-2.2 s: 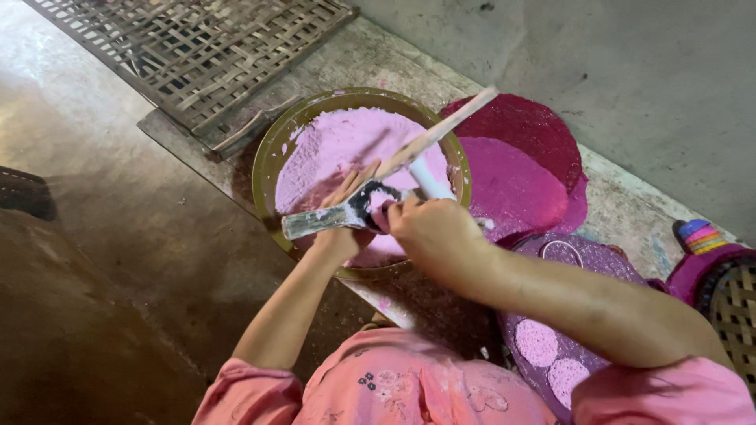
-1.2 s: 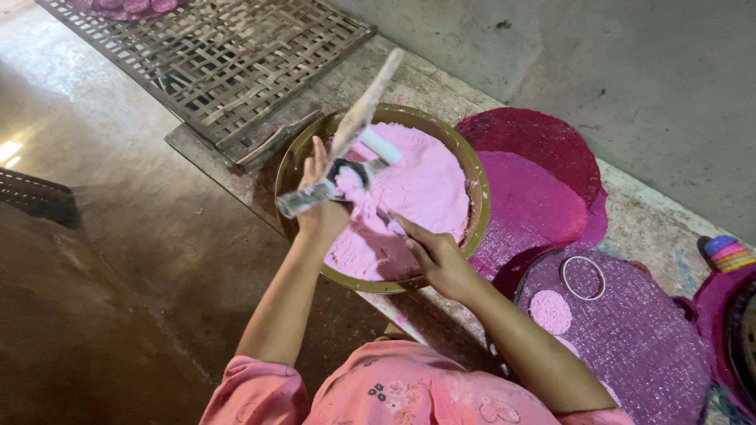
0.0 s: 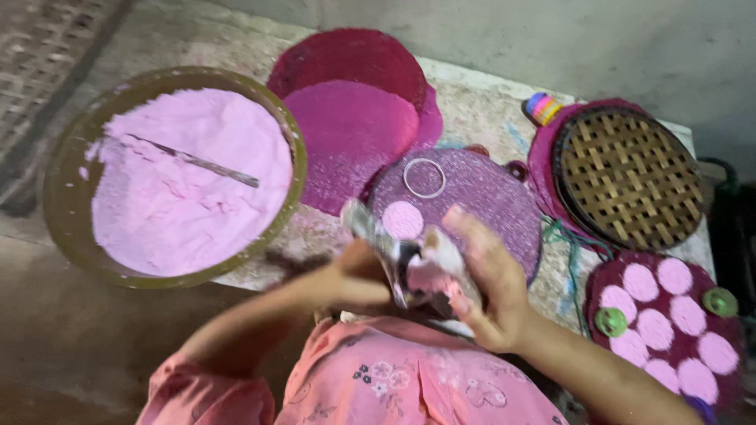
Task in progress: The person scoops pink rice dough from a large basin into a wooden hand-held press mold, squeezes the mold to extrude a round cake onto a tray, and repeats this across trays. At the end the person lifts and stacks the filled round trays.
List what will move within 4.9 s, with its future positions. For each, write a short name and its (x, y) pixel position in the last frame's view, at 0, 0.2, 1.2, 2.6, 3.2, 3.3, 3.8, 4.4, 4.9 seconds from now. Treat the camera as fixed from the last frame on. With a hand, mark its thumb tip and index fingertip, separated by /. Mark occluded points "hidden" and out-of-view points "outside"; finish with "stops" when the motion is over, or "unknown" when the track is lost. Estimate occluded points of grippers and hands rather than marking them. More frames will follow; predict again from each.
wooden hand press mold: (419, 269) (461, 239) (543, 229) (419, 198) (420, 188) (416, 189) (422, 189) (450, 207) (552, 228)
thin white ring: (424, 178) (424, 178) (407, 223) (402, 230) (402, 230) (402, 230) (402, 230) (402, 230) (407, 238)
left hand: (421, 297)/(435, 271) (432, 257)/(444, 240) (389, 258)/(400, 237) (345, 142)/(358, 131) (358, 120)/(371, 118) (351, 122)/(365, 119) (360, 127)/(375, 123) (398, 166)/(409, 171) (422, 246)/(422, 240)
right hand: (468, 307)/(500, 237) (528, 308)/(479, 251) (519, 301)/(508, 250) (469, 211)/(448, 238) (459, 207)/(455, 238) (453, 209)/(449, 239) (463, 209)/(459, 243) (498, 245)/(468, 244) (586, 283)/(529, 251)

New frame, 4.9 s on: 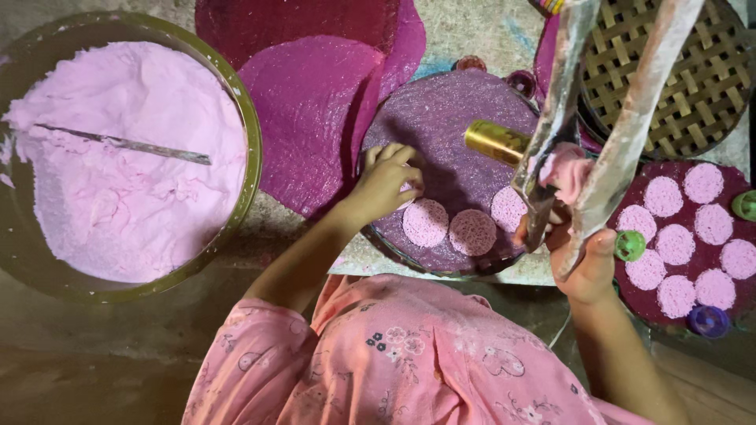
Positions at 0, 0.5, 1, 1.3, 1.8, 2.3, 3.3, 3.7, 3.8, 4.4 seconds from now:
wooden hand press mold: (573, 171) (583, 173) (588, 176) (597, 181) (576, 168) (447, 190) (420, 140) (416, 153) (425, 149) (412, 136)
thin white ring: (399, 189) (398, 184) (411, 144) (415, 130) (408, 169) (405, 178) stops
round tray with purple mesh: (456, 172) (456, 172) (456, 172) (456, 175) (465, 162) stops
left hand: (418, 196)/(417, 188) (397, 187)/(407, 167) (414, 175)/(409, 101) (382, 135)/(385, 89) (399, 197)/(404, 190) (352, 111)/(399, 89) (316, 63)/(340, 84) (315, 75)/(335, 97) (325, 74)/(343, 95) (312, 55)/(343, 72)
right hand: (616, 242)/(542, 198) (622, 243)/(545, 206) (624, 243)/(552, 209) (631, 250)/(562, 217) (613, 235)/(544, 201) (510, 202)/(482, 227) (454, 157)/(463, 161) (449, 164)/(462, 186) (457, 159)/(472, 180) (446, 156)/(453, 157)

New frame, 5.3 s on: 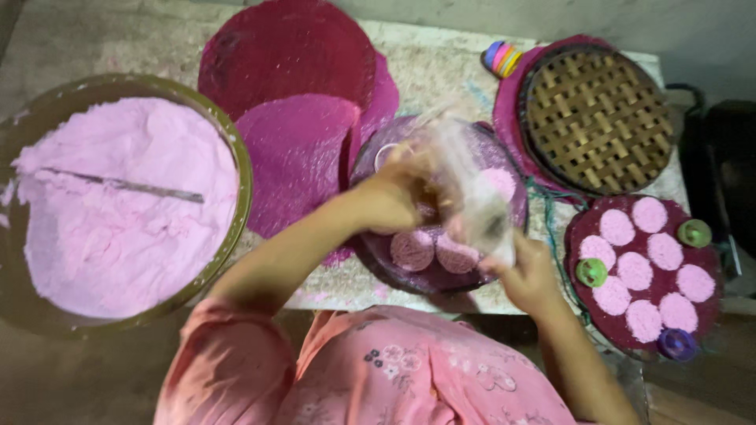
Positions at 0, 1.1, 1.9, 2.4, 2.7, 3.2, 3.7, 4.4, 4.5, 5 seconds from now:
wooden hand press mold: (467, 198) (116, 323) outside outside (27, 220) (43, 210) (84, 222) (19, 219) (53, 220) outside
long narrow knife: (123, 184) (123, 184) (129, 178) (139, 126) (157, 160) (118, 195) (99, 219) (149, 210) (133, 210) outside
left hand: (436, 239)/(454, 163) (91, 358)/(135, 324) (42, 246)/(42, 239) (41, 242)/(31, 235) (76, 236)/(65, 227) (84, 217)/(59, 209) (80, 237)/(34, 197) (28, 221)/outside (30, 222)/outside (18, 283)/(14, 261)
right hand: (485, 262)/(492, 249) (240, 240)/(215, 229) (119, 171)/(130, 161) (159, 147)/(158, 137) (185, 188)/(165, 174) (154, 220)/(109, 197) (115, 235)/(65, 232) (137, 226)/(126, 221) (115, 222)/(120, 223) (36, 166)/outside

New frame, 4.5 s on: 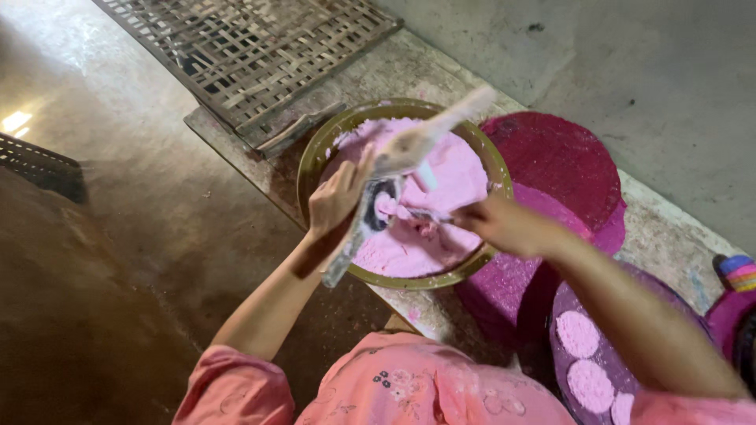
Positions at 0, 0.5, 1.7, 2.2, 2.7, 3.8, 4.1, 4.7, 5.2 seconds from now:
wooden hand press mold: (384, 189) (335, 176) (361, 151) (383, 195) (315, 171) (295, 166) (311, 169) (401, 213) (403, 204)
long narrow knife: (435, 216) (442, 141) (436, 204) (445, 215) (380, 188) (422, 231) (430, 240) (473, 225) (472, 224)
left hand: (367, 180)/(366, 139) (339, 213)/(343, 198) (389, 189)/(390, 177) (384, 211)/(387, 180) (334, 180)/(307, 146) (321, 187)/(314, 167) (336, 186)/(323, 159) (416, 234)/(403, 183) (405, 217)/(401, 174)
right hand: (447, 224)/(436, 222) (491, 177)/(472, 148) (448, 227)/(442, 201) (448, 228)/(445, 218) (413, 214)/(391, 184) (388, 231)/(373, 212) (446, 252)/(427, 243) (450, 238)/(443, 226) (455, 233)/(447, 220)

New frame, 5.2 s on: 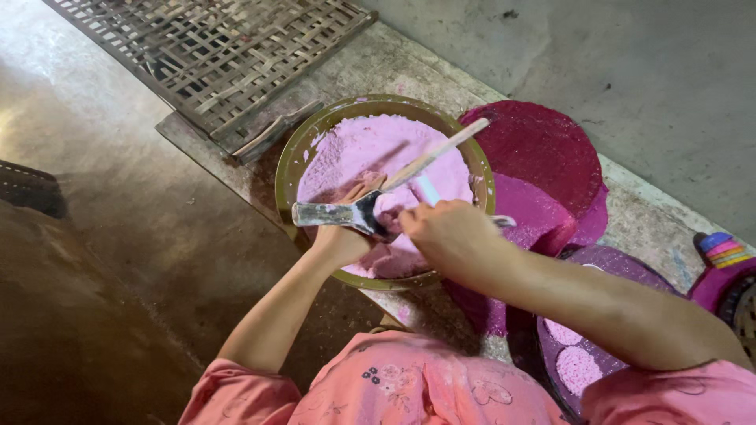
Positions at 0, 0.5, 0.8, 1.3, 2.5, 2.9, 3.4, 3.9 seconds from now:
wooden hand press mold: (380, 203) (344, 160) (357, 165) (418, 189) outside outside outside (653, 387)
long narrow knife: (449, 220) (401, 226) (407, 214) (412, 187) stops
thin white ring: (589, 281) (589, 281) (589, 281) (589, 281) (589, 281) (589, 281) (571, 336) (587, 341)
round tray with purple mesh: (620, 334) (620, 334) (620, 334) (620, 334) (620, 334) (619, 355) (618, 343) (635, 346)
left hand: (383, 216)/(377, 173) (359, 185)/(347, 147) (366, 178)/(349, 137) (411, 240)/(422, 224) (626, 288)/(640, 267) (558, 295)/(555, 263) (545, 359)/(559, 355) (599, 258)/(661, 275)
right hand: (431, 231)/(424, 218) (419, 246)/(408, 217) (419, 230)/(413, 205) (496, 190)/(486, 145) outside outside outside outside

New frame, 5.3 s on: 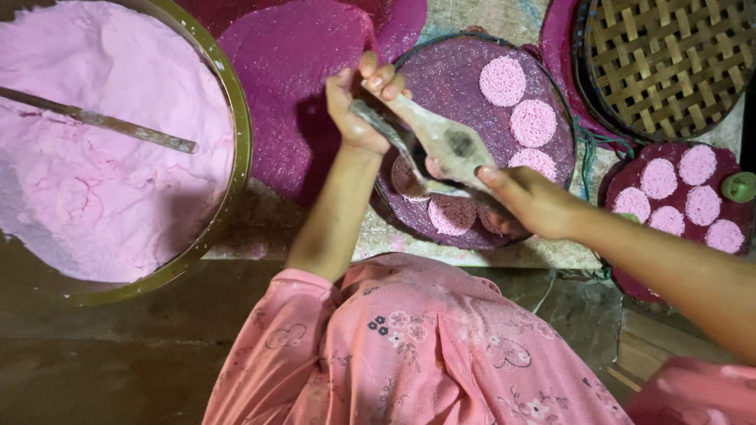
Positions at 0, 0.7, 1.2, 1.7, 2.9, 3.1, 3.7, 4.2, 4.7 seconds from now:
wooden hand press mold: (439, 151) (424, 142) (576, 169) (624, 190) (490, 148) (498, 156) (490, 150) (514, 132) (528, 127)
thin white ring: (416, 176) (416, 176) (414, 180) (457, 159) (479, 174) stops
left hand: (344, 62)/(363, 71) (330, 50)/(369, 69) (417, 209)/(397, 142) (450, 189)/(440, 113) (384, 58)/(417, 89) (402, 70)/(428, 99) (398, 58)/(427, 89) (424, 38)/(451, 66) (463, 116)/(463, 121)
right hand: (486, 167)/(487, 206) (470, 178)/(457, 165) (593, 239)/(545, 201) (635, 254)/(582, 213) (530, 167)/(526, 197) (537, 170)/(541, 203) (527, 169)/(528, 192) (546, 153)/(545, 171) (565, 157)/(551, 181)

